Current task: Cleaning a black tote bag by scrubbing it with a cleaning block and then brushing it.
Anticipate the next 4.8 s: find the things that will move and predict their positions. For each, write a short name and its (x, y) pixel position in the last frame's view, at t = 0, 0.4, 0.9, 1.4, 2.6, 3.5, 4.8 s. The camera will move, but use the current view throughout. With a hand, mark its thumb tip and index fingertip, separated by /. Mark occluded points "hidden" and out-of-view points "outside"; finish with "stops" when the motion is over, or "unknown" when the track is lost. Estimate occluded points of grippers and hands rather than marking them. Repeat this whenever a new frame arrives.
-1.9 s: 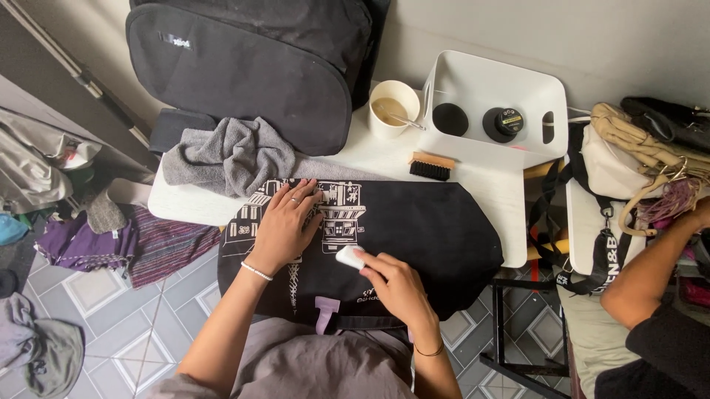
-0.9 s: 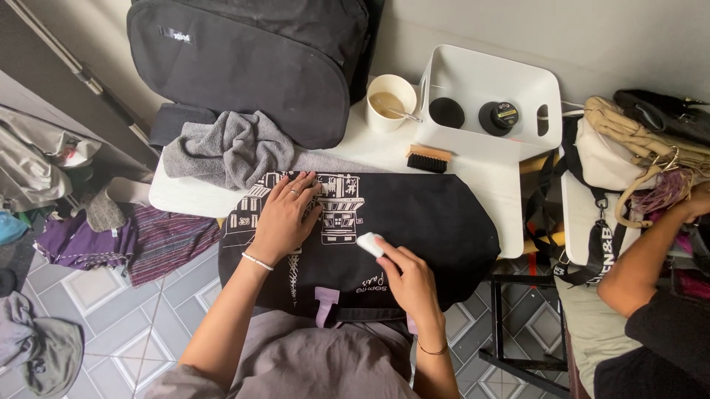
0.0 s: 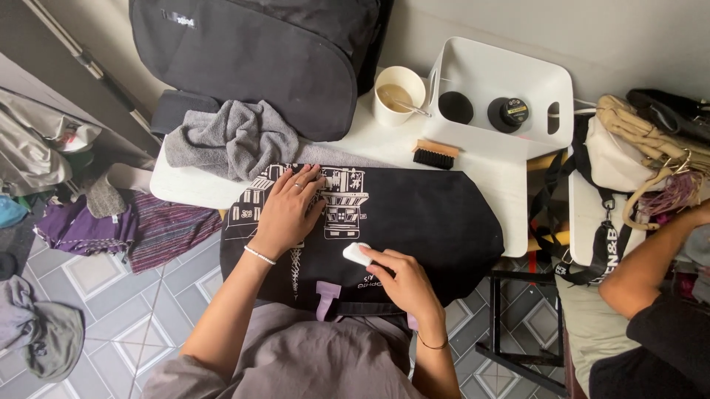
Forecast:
small white scrubbing brush: (358, 254) (355, 245) (349, 247) (365, 239) (339, 243) (330, 252) (338, 245)
right hand: (370, 268)/(359, 249) (367, 259)/(356, 240) (360, 259)/(350, 240) (374, 254)/(368, 233) (351, 257)/(342, 239) (341, 264)/(330, 248) (349, 250)/(350, 252)

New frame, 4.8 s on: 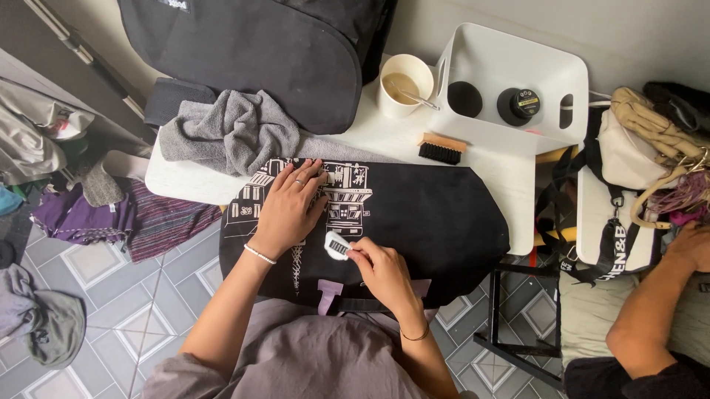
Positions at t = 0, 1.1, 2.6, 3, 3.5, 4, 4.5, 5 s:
small white scrubbing brush: (338, 246) (325, 237) (312, 254) (306, 249) (303, 243) (306, 246) (319, 250) (322, 252)
right hand: (350, 252)/(351, 253) (345, 255)/(334, 238) (333, 264)/(319, 250) (327, 261)/(314, 240) (325, 256)/(311, 237) (327, 257)/(313, 238) (338, 264)/(326, 243) (342, 263)/(330, 244)

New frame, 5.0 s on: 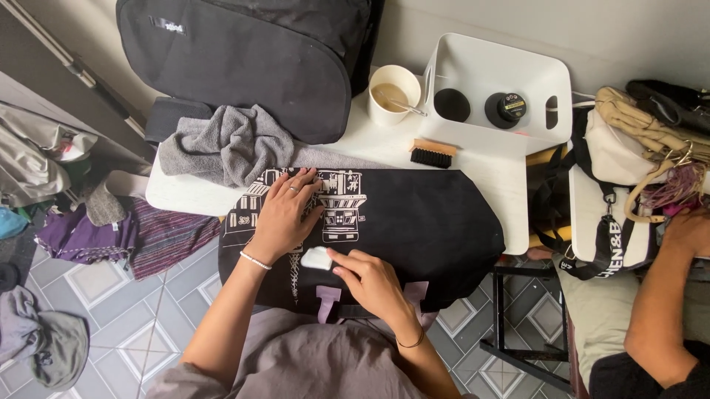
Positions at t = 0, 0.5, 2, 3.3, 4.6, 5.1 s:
small white scrubbing brush: (318, 258) (308, 260) (323, 259) (316, 246) (329, 265) (334, 257)
right hand: (338, 269)/(326, 250) (329, 269)/(316, 255) (344, 268)/(332, 251) (336, 254)/(324, 238) (348, 274)/(339, 258) (353, 267)/(344, 252)

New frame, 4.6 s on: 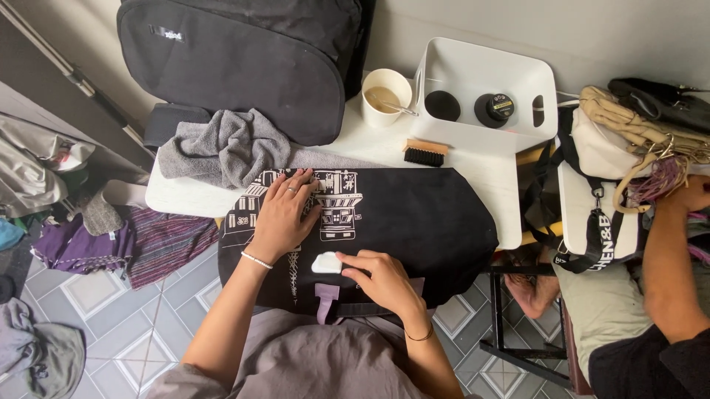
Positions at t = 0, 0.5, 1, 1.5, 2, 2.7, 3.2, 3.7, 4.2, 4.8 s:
small white scrubbing brush: (327, 263) (332, 255) (356, 237) (367, 237) (366, 255) (387, 249) (397, 237) (407, 242) (410, 232) (417, 223)
right hand: (346, 271)/(337, 256) (350, 264)/(341, 250) (372, 252)/(366, 235) (379, 254)/(375, 235) (383, 267)/(375, 250) (402, 264)/(399, 246) (411, 255)/(410, 236) (421, 257)/(419, 240) (420, 249)/(422, 231) (424, 241)/(429, 225)

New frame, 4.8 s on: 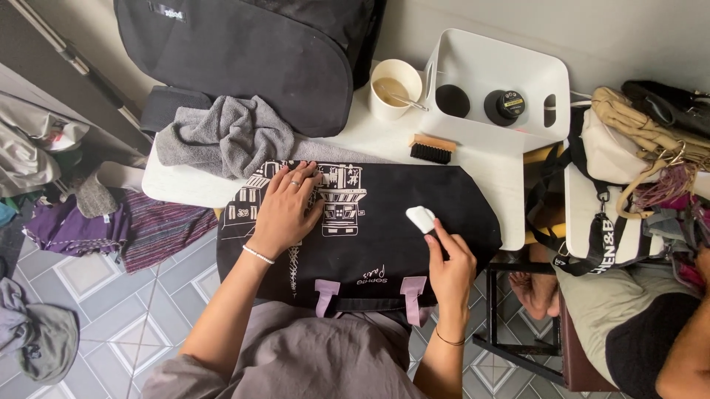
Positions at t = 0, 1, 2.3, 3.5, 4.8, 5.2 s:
small white scrubbing brush: (422, 219) (409, 229) (410, 237) (413, 236) (413, 242) (377, 241)
left hand: (323, 203)/(321, 178) (323, 201)/(321, 177) (323, 200)/(320, 176) (322, 201)/(320, 176) (320, 204)/(321, 178) (276, 216)/(269, 186)
right hand: (428, 238)/(434, 221) (420, 247)/(423, 228) (424, 254)/(424, 235) (426, 253)/(426, 234) (426, 259)/(426, 241) (391, 256)/(388, 238)

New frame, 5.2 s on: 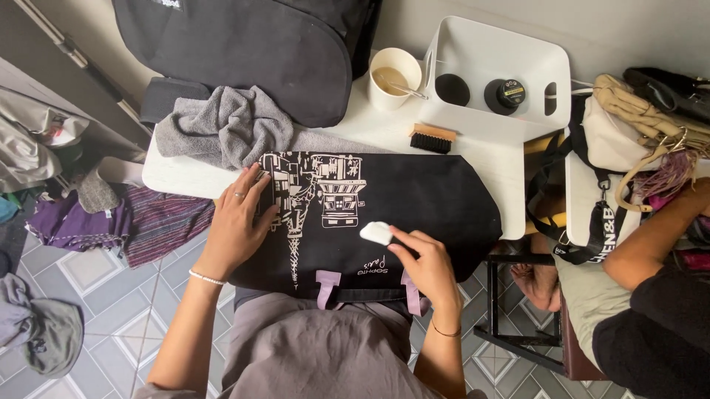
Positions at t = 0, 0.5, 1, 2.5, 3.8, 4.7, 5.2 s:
small white scrubbing brush: (377, 233) (392, 211) (406, 212) (451, 173) (450, 90) hidden hidden
black tote bag with white print and lilac handles: (362, 224) (362, 224) (362, 224) (350, 228) (366, 224) (373, 239) (376, 238)
wooden brush with black bristles: (433, 139) (433, 139) (433, 139) (433, 139) (433, 139) (461, 151) (443, 327)
left hand: (276, 208)/(270, 177) (277, 204)/(269, 176) (278, 206)/(270, 177) (360, 298)/(367, 294) (368, 289)/(380, 289) (365, 261)/(389, 249) (358, 197)/(373, 202)
right hand: (392, 247)/(388, 229) (404, 228)/(404, 208) (415, 228)/(416, 217) (468, 187)/(469, 181) (463, 110)/(453, 115) (450, 161)/(462, 140) (432, 339)/(427, 314)

